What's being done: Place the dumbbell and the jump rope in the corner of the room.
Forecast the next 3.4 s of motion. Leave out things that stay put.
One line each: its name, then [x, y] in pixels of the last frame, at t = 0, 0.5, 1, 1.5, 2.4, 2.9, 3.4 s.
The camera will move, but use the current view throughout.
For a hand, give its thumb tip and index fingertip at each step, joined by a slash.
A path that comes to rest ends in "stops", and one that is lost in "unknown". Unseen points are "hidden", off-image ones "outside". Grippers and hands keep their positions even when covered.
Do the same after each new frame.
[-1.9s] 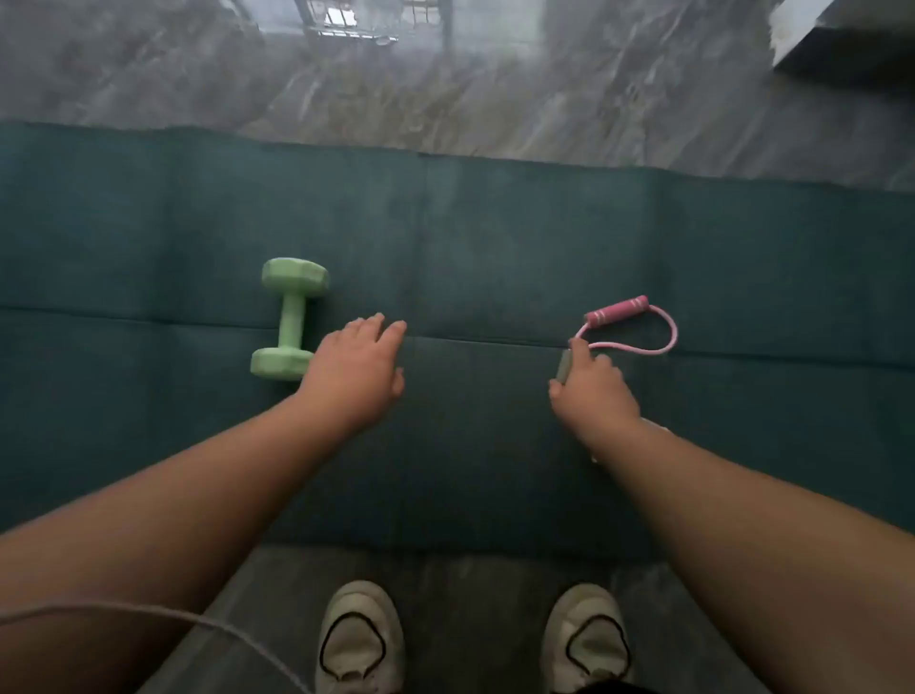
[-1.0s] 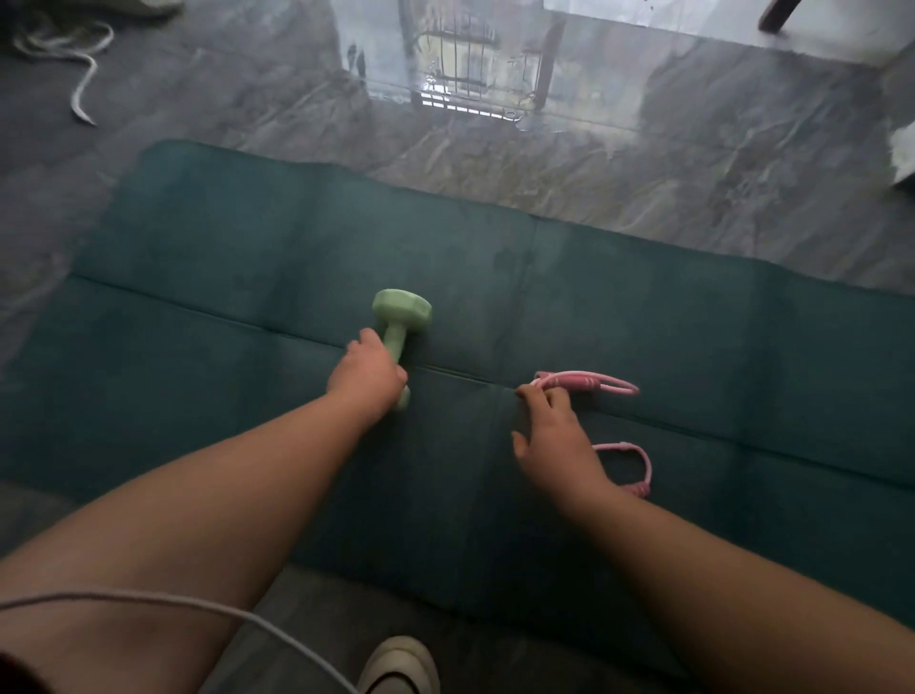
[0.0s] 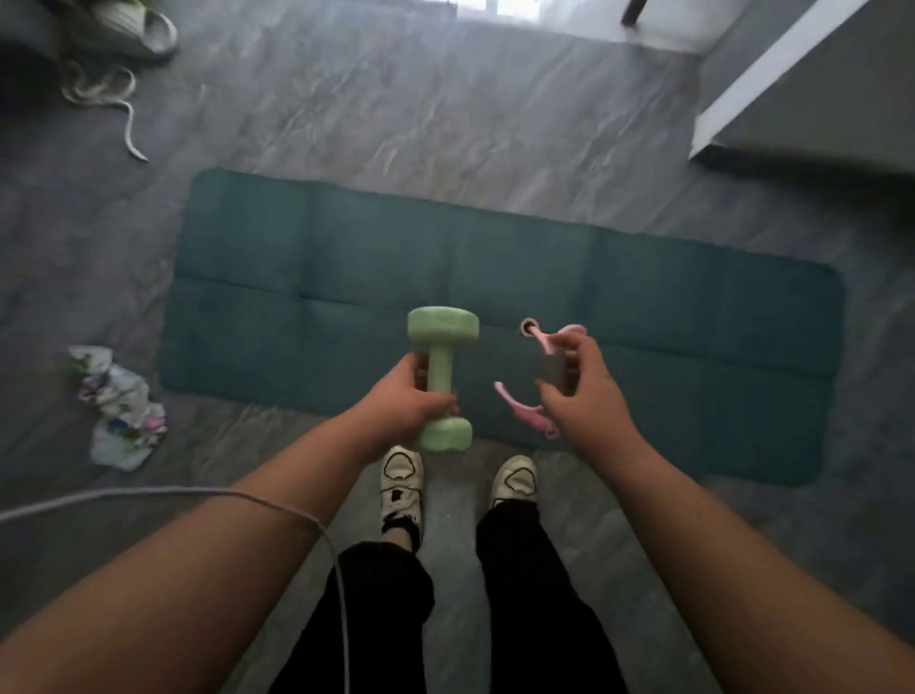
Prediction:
light green dumbbell: [440, 375] hidden hidden hidden hidden outside outside
pink jump rope: [546, 378] hidden hidden hidden outside outside outside
left hand: [458, 406]/[445, 372] outside unknown

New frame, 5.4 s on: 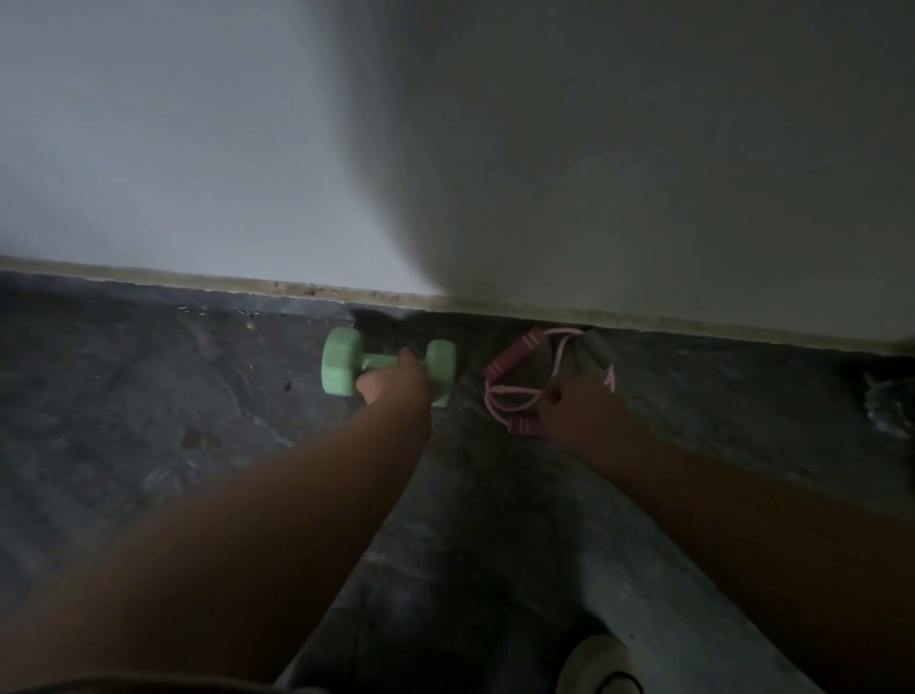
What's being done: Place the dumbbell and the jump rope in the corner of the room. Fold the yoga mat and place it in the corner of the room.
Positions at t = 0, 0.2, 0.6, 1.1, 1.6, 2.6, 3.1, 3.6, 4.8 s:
left hand: [405, 352]/[397, 370] [399, 379]/[402, 383] unknown

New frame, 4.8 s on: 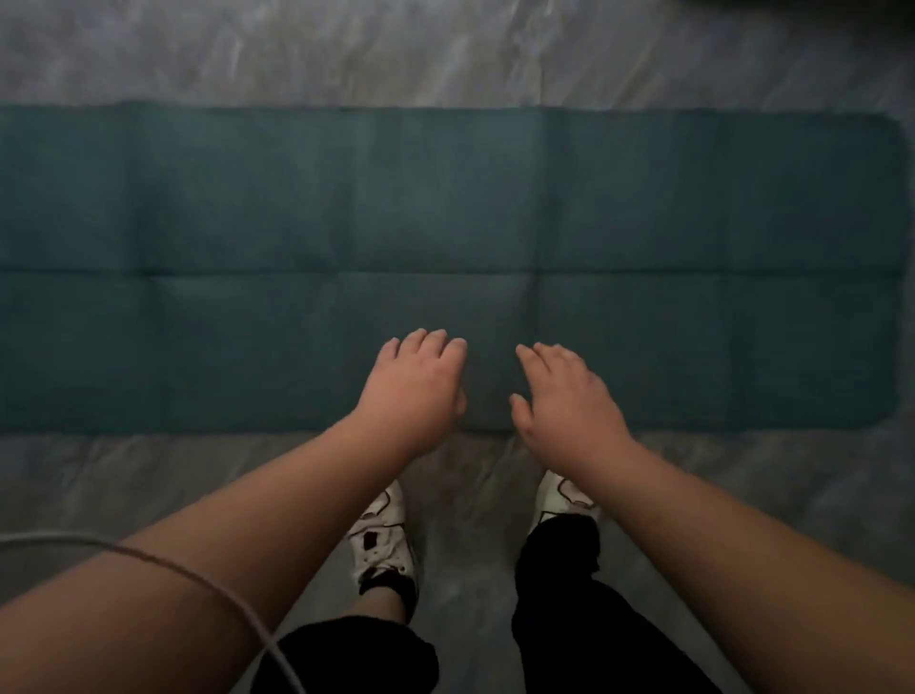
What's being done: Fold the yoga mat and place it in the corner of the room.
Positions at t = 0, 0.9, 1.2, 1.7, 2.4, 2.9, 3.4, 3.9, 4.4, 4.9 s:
green foldable yoga mat: [357, 272] [402, 282] [394, 284] [389, 219] [421, 194] [441, 201] [442, 195] [439, 202] stops
left hand: [458, 384]/[459, 339] [463, 410]/[471, 370] [458, 387]/[460, 369] [437, 258]/[449, 233] [438, 222]/[441, 178] [426, 256]/[427, 220] [383, 270]/[405, 224] [368, 277]/[392, 237] [474, 242]/[496, 195] [607, 177]/[614, 124]
right hand: [512, 395]/[523, 343] [515, 411]/[492, 379] [525, 378]/[510, 363] [529, 254]/[508, 218] [512, 233]/[511, 183] [524, 274]/[518, 228] [553, 257]/[524, 225] [547, 291]/[523, 251] [575, 272]/[570, 235] [674, 201]/[688, 153]

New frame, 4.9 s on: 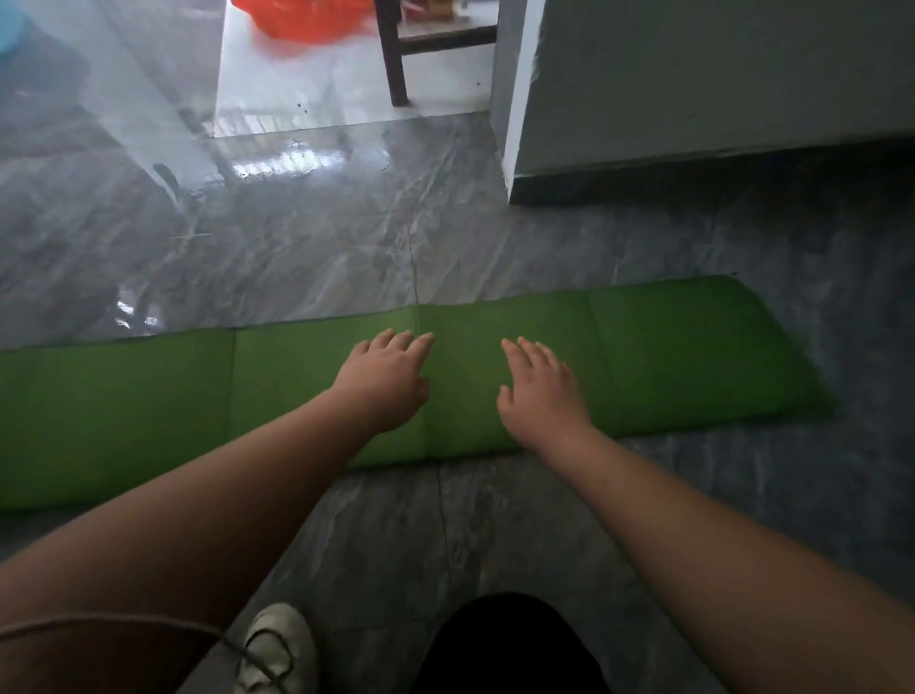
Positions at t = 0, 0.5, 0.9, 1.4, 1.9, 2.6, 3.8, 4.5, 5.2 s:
green foldable yoga mat: [322, 393] [322, 393] [322, 393] [322, 393] [493, 381] [350, 392] [337, 399] stops
left hand: [426, 374]/[428, 325] [473, 327]/[475, 286] [553, 341]/[556, 307] [604, 415]/[605, 374] [596, 410]/[599, 371] [454, 352]/[469, 375] [437, 436]/[441, 424] [380, 450]/[390, 417] [411, 458]/[445, 413]
right hand: [503, 385]/[509, 338] [564, 349]/[563, 301] [625, 375]/[618, 337] [687, 409]/[727, 414] [701, 375]/[704, 368] [563, 467]/[532, 400] [460, 448]/[445, 405] [449, 443]/[445, 409] [471, 453]/[454, 431]

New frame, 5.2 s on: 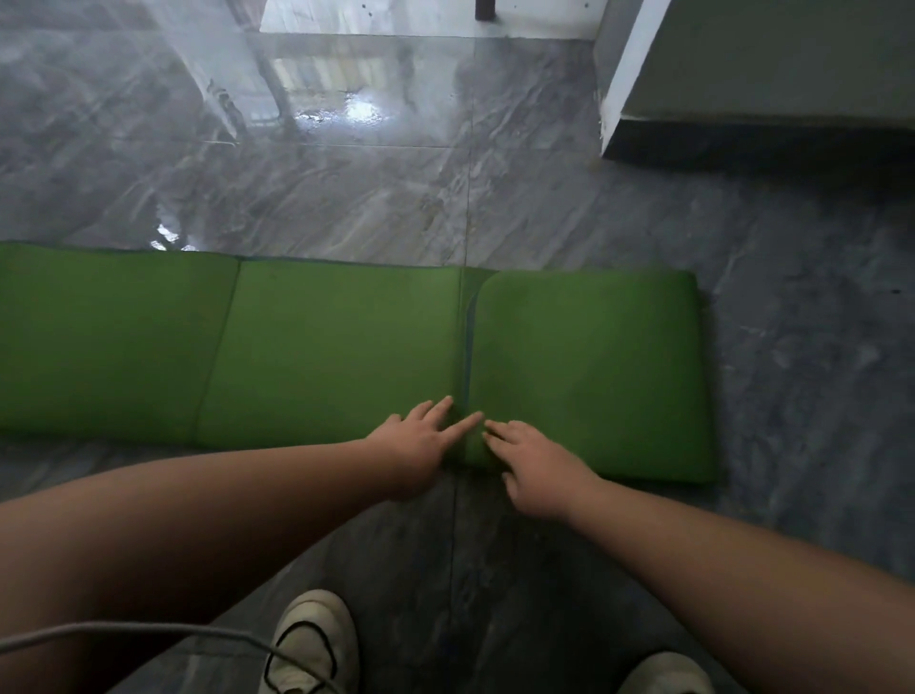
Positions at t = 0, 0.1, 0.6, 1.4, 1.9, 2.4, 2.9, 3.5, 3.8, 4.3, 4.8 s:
green foldable yoga mat: [350, 361] [354, 359] [359, 357] [331, 321] [277, 268] [351, 286] [414, 349] [390, 348] [387, 347] [436, 304] [307, 290]
left hand: [425, 459]/[479, 409] [441, 463]/[501, 430] [421, 437]/[474, 400] [389, 382]/[395, 310] [357, 291]/[354, 199] [542, 363]/[563, 275] [477, 443]/[520, 385] [462, 444]/[512, 398] [453, 443]/[511, 397] [642, 274]/[631, 207] [332, 246]/[272, 140]
right hand: [504, 468]/[486, 433] [548, 453]/[518, 438] [484, 491]/[481, 420] [463, 364]/[471, 307] [385, 293]/[394, 221] [569, 264]/[554, 243] [690, 393]/[701, 388] [625, 398]/[627, 348] [655, 396]/[697, 393] [714, 265]/[650, 275] [354, 377]/[345, 297]

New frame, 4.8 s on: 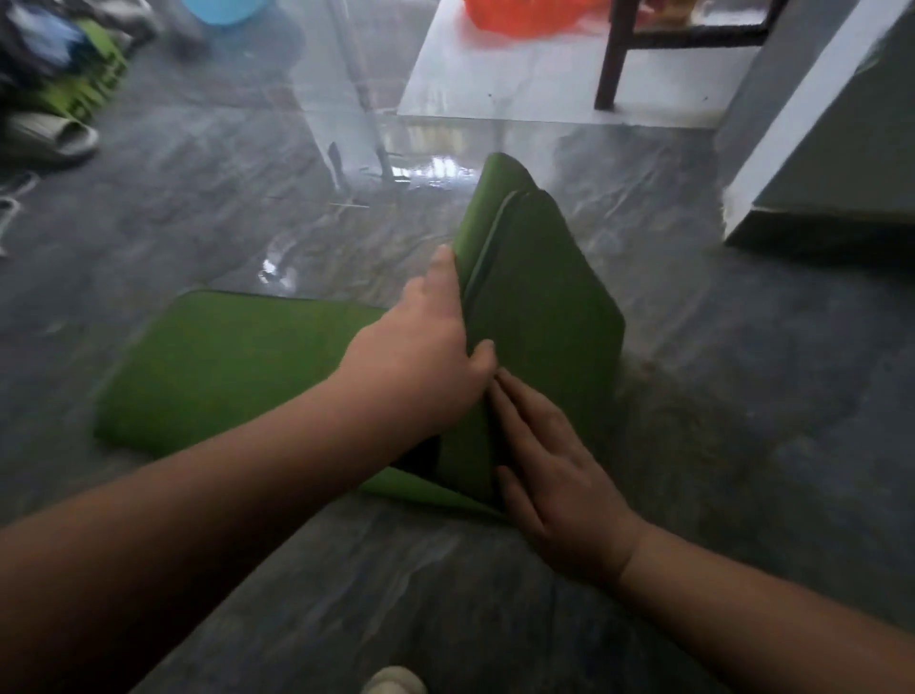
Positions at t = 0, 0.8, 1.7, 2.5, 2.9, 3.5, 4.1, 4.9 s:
green foldable yoga mat: [436, 358] [379, 406] [357, 394] [556, 446] [572, 453] [566, 458] [576, 452] [708, 291]
left hand: [500, 336]/[458, 236] [387, 449]/[378, 399] [367, 446]/[356, 393] [597, 549]/[630, 495] [540, 542]/[551, 467] [497, 532]/[519, 471] [522, 532]/[545, 457] [722, 328]/[671, 229]
right hand: [497, 463]/[495, 381] [531, 488]/[549, 427] [504, 458]/[544, 430] [829, 569]/[887, 533] [593, 537]/[590, 473] [572, 579]/[573, 487] [587, 552]/[579, 459] [765, 326]/[799, 259]

